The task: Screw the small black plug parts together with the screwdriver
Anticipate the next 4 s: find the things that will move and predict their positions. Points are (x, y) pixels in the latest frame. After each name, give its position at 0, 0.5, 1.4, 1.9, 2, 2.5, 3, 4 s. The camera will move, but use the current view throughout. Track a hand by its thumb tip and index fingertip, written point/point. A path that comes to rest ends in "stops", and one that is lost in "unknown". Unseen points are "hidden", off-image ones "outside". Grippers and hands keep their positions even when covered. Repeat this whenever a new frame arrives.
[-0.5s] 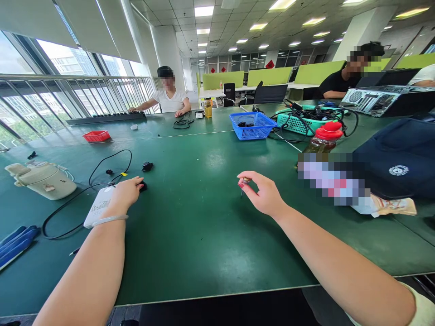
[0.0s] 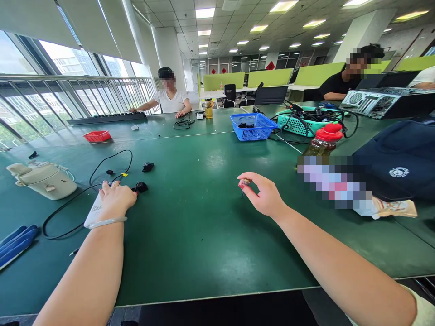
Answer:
small black plug part: (141, 187) (143, 186) (142, 183) (146, 181) (162, 179) (222, 189) stops
small screwdriver: (243, 187) (243, 186) (243, 185) (243, 181) (241, 182) (245, 178) (237, 186) (221, 198)
left hand: (136, 192)/(131, 193) (144, 182)/(140, 186) (143, 184)/(137, 175) (148, 181)/(146, 170) (163, 180)/(163, 167) (224, 191)/(230, 172) (222, 194)/(224, 173) (221, 193)/(228, 187)
right hand: (242, 184)/(238, 181) (243, 184)/(237, 181) (242, 184)/(236, 181) (241, 184)/(235, 178) (240, 184)/(234, 179) (251, 176)/(250, 173) (240, 187)/(234, 188) (218, 213)/(211, 219)

